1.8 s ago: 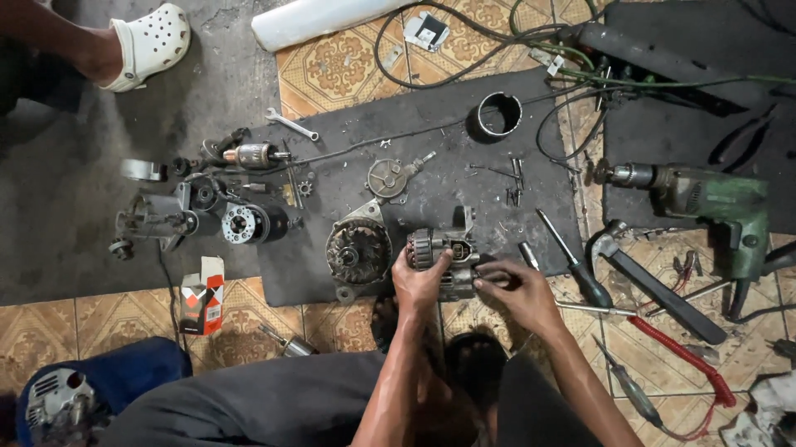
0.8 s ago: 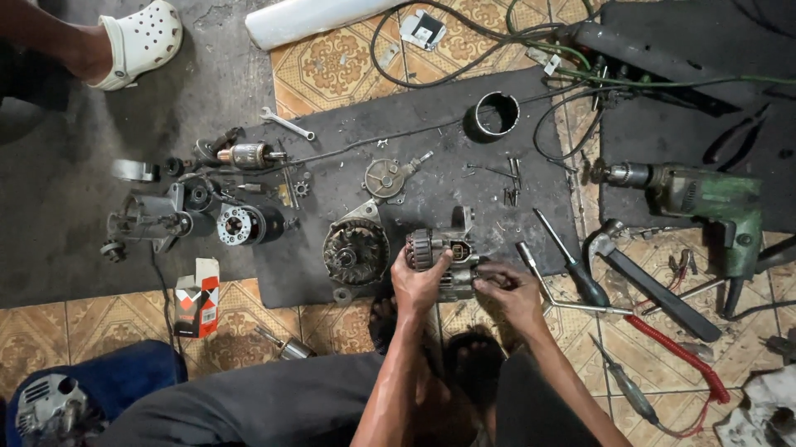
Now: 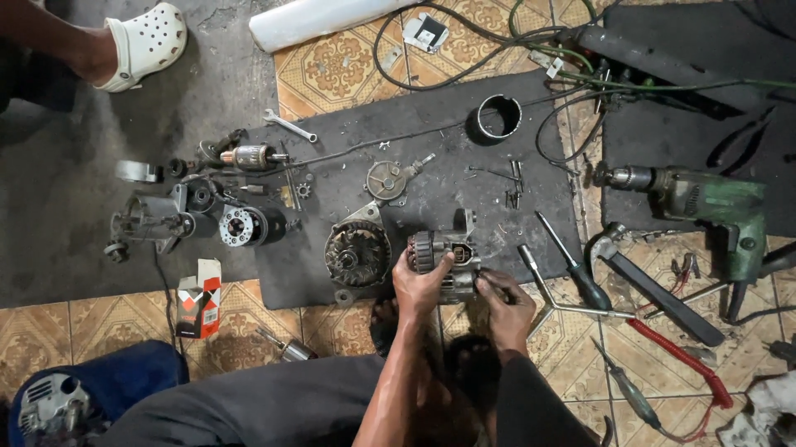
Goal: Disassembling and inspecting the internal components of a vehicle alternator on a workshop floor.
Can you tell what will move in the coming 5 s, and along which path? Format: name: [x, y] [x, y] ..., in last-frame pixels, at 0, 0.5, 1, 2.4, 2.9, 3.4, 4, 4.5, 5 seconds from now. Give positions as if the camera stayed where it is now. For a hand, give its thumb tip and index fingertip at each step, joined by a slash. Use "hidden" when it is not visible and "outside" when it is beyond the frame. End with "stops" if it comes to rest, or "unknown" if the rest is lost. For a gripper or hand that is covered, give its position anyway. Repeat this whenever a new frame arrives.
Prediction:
right hand: [476, 283]/[483, 279] [476, 290]/[483, 281] [501, 250]/[511, 249] [523, 226]/[527, 219] [525, 233]/[530, 224] [521, 241]/[528, 231] [520, 231]/[528, 225] [526, 221]/[531, 217] [478, 288]/[480, 277]

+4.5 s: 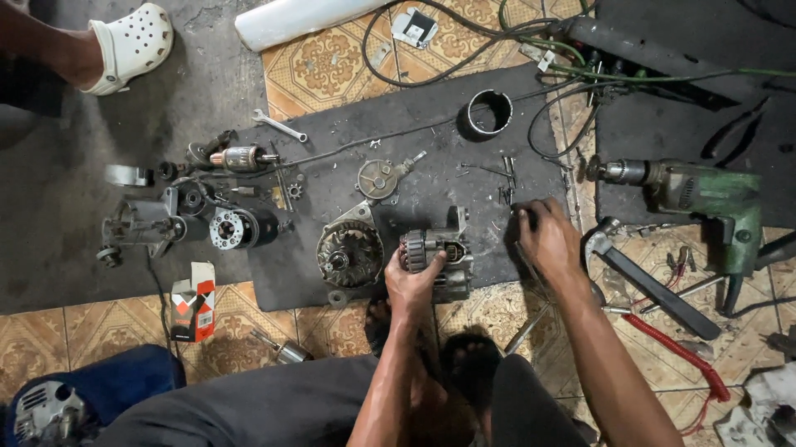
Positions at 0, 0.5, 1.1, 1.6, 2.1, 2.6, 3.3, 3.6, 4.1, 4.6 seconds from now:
Y-shaped socket wrench: [547, 305] [547, 305] [560, 301] [589, 278] [565, 277] [555, 272] [593, 304] [573, 294] [559, 271] [557, 272]
right hand: [519, 216]/[524, 212] [472, 285]/[474, 274] [558, 306]/[556, 291] [583, 274]/[581, 281] [561, 273]/[559, 281] [554, 269]/[549, 272] [604, 296]/[591, 291] [575, 285]/[568, 297] [556, 264]/[548, 273] [554, 266]/[550, 271]

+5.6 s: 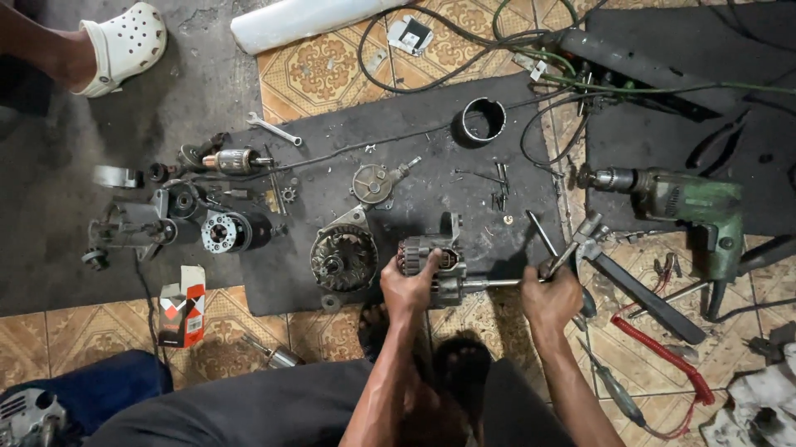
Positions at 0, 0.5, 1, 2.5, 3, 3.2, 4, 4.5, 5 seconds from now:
Y-shaped socket wrench: [541, 278] [549, 281] [547, 259] [554, 274] [548, 271] [550, 280] [552, 285] [551, 267] [561, 268]
right hand: [532, 271]/[539, 279] [546, 256]/[542, 269] [567, 271]/[565, 248] [559, 269]/[546, 271] [556, 276]/[554, 255] [551, 276]/[539, 282] [559, 280]/[545, 278] [564, 276]/[557, 253] [567, 271]/[561, 249]

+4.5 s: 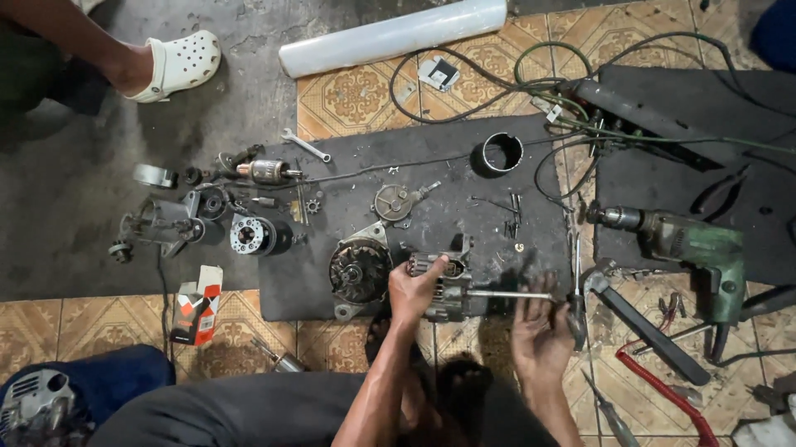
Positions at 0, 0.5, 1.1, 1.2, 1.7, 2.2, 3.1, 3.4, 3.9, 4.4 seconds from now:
Y-shaped socket wrench: [553, 297] [562, 299] [559, 305] [558, 289] [552, 320] [577, 360] [561, 306] [556, 301] [556, 302] [555, 284]
right hand: [565, 306]/[559, 285] [568, 302]/[562, 282] [560, 302]/[549, 299] [561, 299]/[554, 279] [557, 312]/[556, 324] [579, 352]/[582, 335] [561, 298]/[564, 285] [550, 292]/[561, 280] [554, 290]/[563, 278] [560, 285]/[562, 282]

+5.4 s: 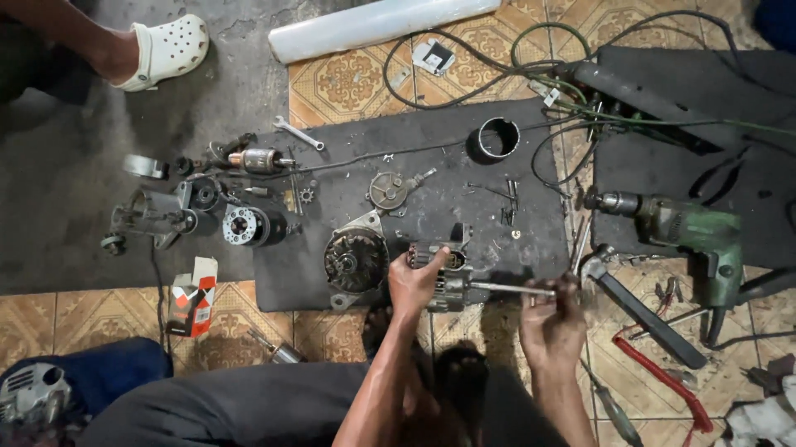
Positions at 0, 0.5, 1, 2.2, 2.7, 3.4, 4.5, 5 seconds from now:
Y-shaped socket wrench: [560, 292] [555, 274] [557, 301] [555, 289] [560, 295] [553, 299] [556, 294] [555, 316]
right hand: [571, 288]/[569, 274] [572, 291]/[567, 269] [563, 303]/[552, 305] [573, 300]/[576, 274] [566, 299]/[556, 294] [564, 307]/[551, 301] [574, 309]/[563, 298] [563, 316]/[559, 303]

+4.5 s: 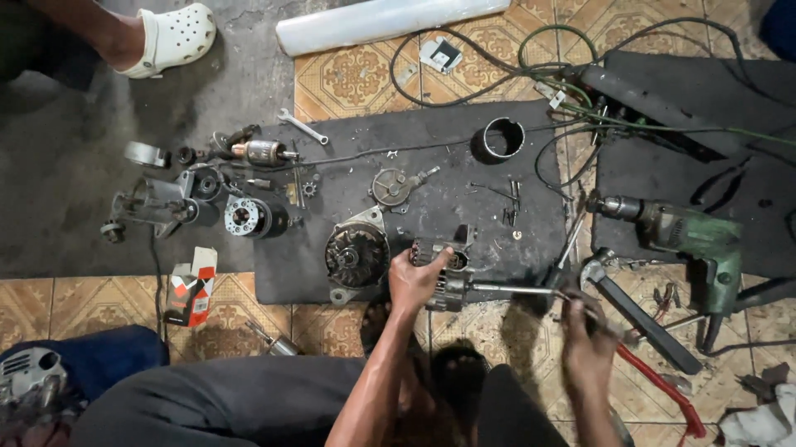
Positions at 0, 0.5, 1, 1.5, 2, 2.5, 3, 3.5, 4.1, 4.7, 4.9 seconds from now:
Y-shaped socket wrench: [557, 292] [554, 313] [553, 345] [548, 327] stops
right hand: [575, 307]/[564, 296] [562, 314]/[559, 301] [551, 333]/[558, 318] [472, 282]/[477, 293] [480, 300]/[473, 293] [476, 296]/[477, 286] [483, 292]/[486, 287] [515, 296]/[520, 290] [532, 284]/[539, 281] [535, 245]/[538, 244] [522, 248]/[527, 244]

